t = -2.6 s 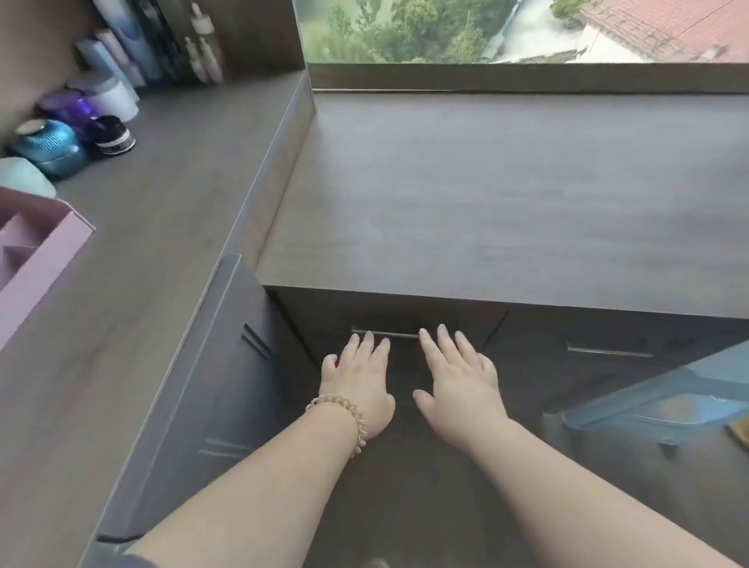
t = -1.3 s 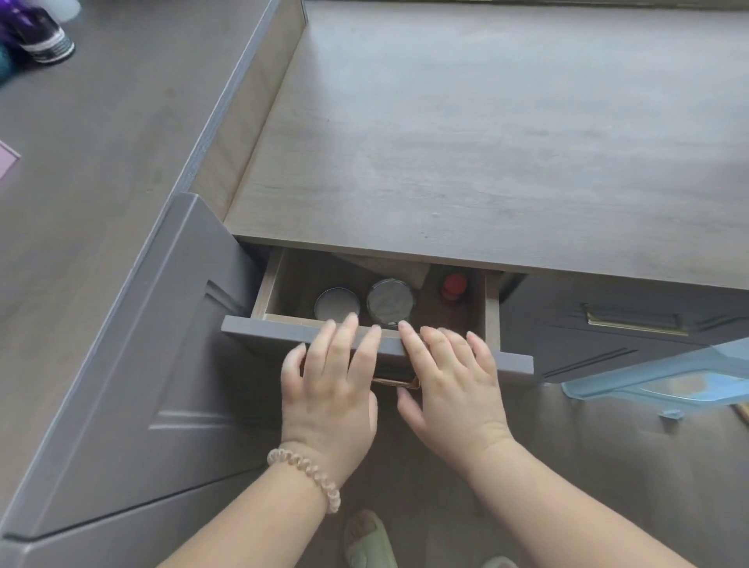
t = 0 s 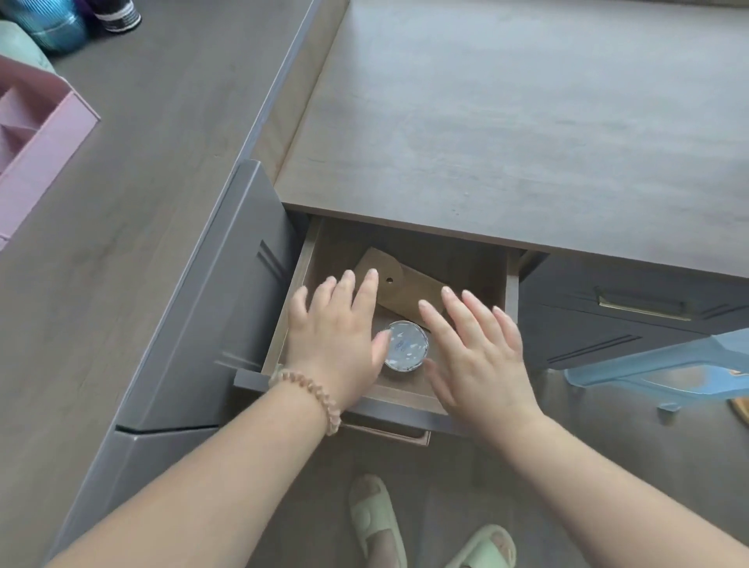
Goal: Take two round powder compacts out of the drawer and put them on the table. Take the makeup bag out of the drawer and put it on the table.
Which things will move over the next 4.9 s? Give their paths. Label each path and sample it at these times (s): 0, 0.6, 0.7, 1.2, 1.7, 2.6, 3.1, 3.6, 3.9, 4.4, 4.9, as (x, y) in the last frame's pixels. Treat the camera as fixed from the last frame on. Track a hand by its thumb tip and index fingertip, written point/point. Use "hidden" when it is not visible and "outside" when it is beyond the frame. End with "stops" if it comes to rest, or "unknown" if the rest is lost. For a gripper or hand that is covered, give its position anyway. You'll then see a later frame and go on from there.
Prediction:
smooth silver powder compact: hidden hidden hidden hidden (411, 321) outside outside outside outside stops
marbled silver powder compact: (404, 347) (404, 347) (404, 347) (393, 362) (467, 326) outside outside outside outside outside outside
left hand: (389, 326)/(368, 268) (363, 358)/(361, 306) (358, 354)/(363, 311) (357, 354)/(369, 318) (408, 369)/(409, 308) outside outside outside outside (701, 246)/(669, 194) (453, 322)/(433, 289)
right hand: (428, 361)/(427, 305) (407, 382)/(390, 332) (411, 399)/(394, 348) (407, 397)/(392, 352) (455, 369)/(458, 304) outside outside outside outside outside (506, 338)/(488, 307)

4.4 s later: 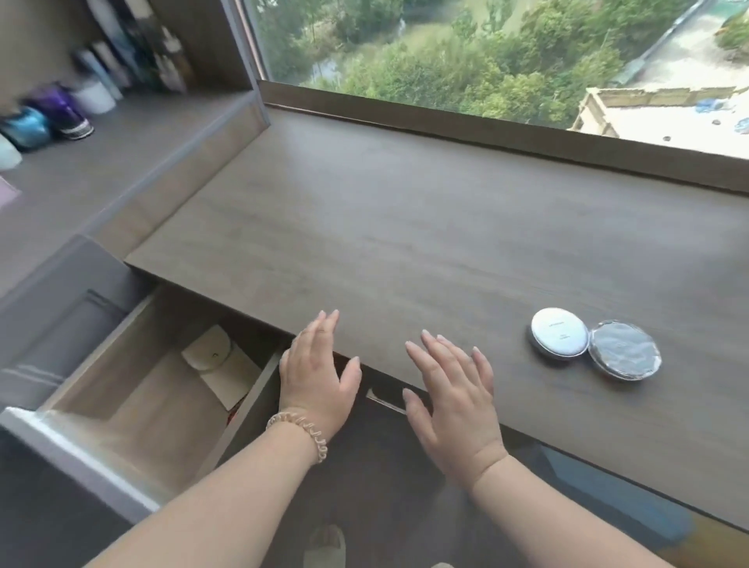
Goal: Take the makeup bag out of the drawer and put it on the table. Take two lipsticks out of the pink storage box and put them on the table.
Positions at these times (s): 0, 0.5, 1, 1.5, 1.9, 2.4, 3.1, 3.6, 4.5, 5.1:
beige makeup bag: (221, 367) (221, 367) (214, 362) (207, 366) (145, 301) (405, 279) outside outside outside hidden
left hand: (355, 356)/(335, 310) (184, 381)/(186, 352) (193, 369)/(196, 337) (187, 350)/(188, 325) (150, 269)/(147, 240) (401, 317)/(404, 232) outside outside/(735, 396) (398, 350)/(378, 283) outside
right hand: (409, 389)/(411, 344) (206, 403)/(206, 374) (218, 381)/(225, 351) (221, 384)/(237, 351) (166, 327)/(178, 295) (421, 310)/(465, 271) outside outside (433, 360)/(420, 300) outside

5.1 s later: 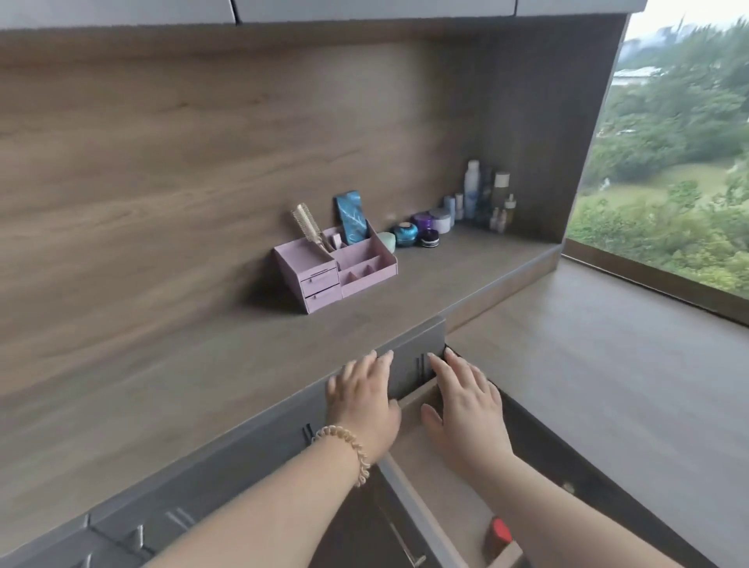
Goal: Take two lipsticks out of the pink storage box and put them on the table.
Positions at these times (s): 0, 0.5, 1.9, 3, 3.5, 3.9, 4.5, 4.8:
small pink storage box drawer: (323, 299) (323, 299) (314, 304) (330, 314) stops
black lipstick: hidden hidden hidden (312, 294) (312, 294) (315, 290) (320, 284) (361, 256)
pink lipstick: hidden hidden hidden (327, 303) (332, 304) (334, 305) (332, 293) (375, 272)
left hand: (395, 390)/(390, 342) (332, 336)/(323, 300) (297, 302)/(300, 272) (294, 302)/(298, 274) (313, 304)/(301, 276) (330, 307)/(322, 313) (327, 299)/(322, 295) (365, 274)/(365, 259)
right hand: (424, 398)/(430, 346) (352, 340)/(348, 306) (327, 307)/(319, 297) (340, 320)/(332, 308) (333, 297)/(340, 305) (333, 294)/(349, 305) (344, 292)/(346, 301) (375, 276)/(379, 269)

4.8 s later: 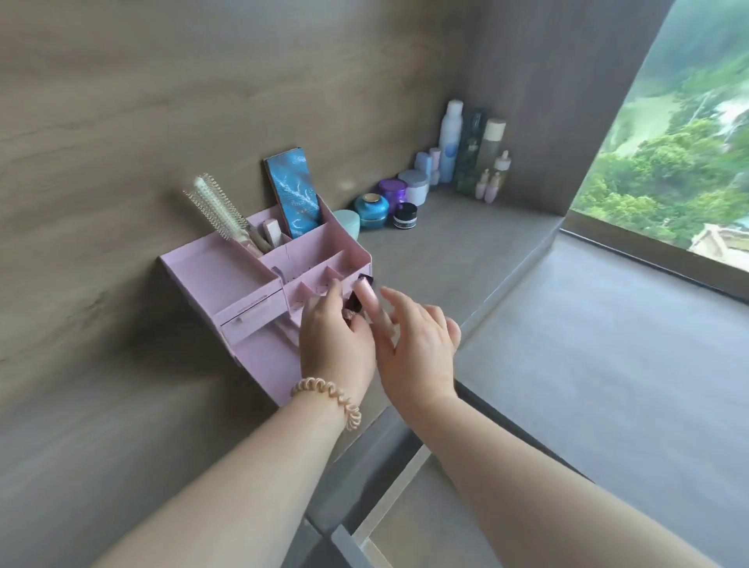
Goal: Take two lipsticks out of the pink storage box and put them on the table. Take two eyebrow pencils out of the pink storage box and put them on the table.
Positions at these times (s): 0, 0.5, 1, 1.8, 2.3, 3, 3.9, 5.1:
black lipstick: (357, 296) outside outside outside outside hidden hidden hidden
pink lipstick: (372, 305) outside outside outside outside hidden hidden hidden
left hand: (352, 308)/(348, 278) outside outside outside outside outside (314, 381)/(305, 313) (281, 289)/(255, 257)
right hand: (374, 314)/(377, 297) outside outside outside outside outside (369, 371)/(366, 321) (256, 233)/(256, 215)

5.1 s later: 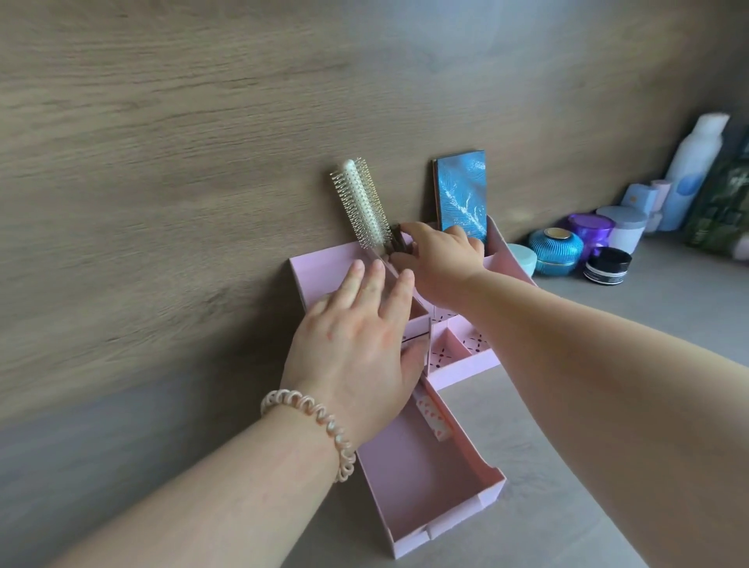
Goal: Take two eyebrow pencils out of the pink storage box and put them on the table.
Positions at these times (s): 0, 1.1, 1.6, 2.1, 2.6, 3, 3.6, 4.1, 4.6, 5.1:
dark brown eyebrow pencil: hidden (403, 257) (438, 249) (685, 306) hidden hidden hidden hidden hidden hidden
brown eyebrow pencil: hidden (419, 260) (456, 261) (640, 309) hidden hidden hidden hidden hidden hidden
left hand: (419, 333)/(391, 280) (414, 333)/(393, 286) (413, 342)/(398, 278) (637, 347)/(603, 336) unknown
right hand: (396, 252)/(400, 231) (399, 237)/(406, 235) (449, 206)/(453, 210) (690, 239)/(712, 231) unknown

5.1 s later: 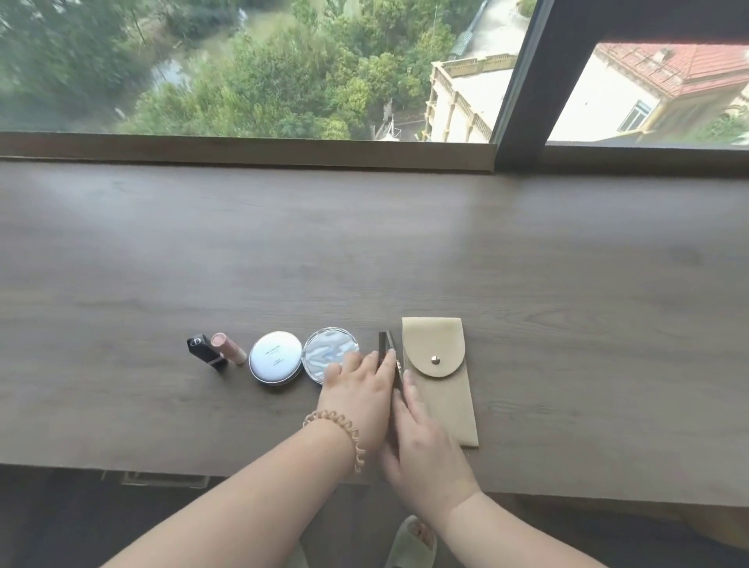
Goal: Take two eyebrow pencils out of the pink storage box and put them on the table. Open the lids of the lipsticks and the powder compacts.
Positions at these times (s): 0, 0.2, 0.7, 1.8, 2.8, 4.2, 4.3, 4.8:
black lipstick: (207, 351) (207, 351) (207, 351) (207, 351) (171, 318) (225, 295) (211, 282) (161, 293)
black lipstick cap: hidden hidden hidden hidden hidden outside (31, 288) (29, 319)
dark brown eyebrow pencil: (383, 351) (380, 347) (360, 350) (304, 386) stops
left hand: (384, 390)/(389, 338) (381, 376)/(388, 336) (379, 406)/(387, 360) (120, 398)/(135, 338) (116, 333)/(113, 327) outside (65, 304)/(46, 282) (94, 305)/(78, 320)
right hand: (387, 431)/(392, 382) (370, 448)/(387, 379) (375, 452)/(389, 400) (192, 373)/(191, 327) (62, 328)/(117, 288) (156, 330)/(149, 335) (138, 321)/(127, 317) (51, 332)/(69, 331)

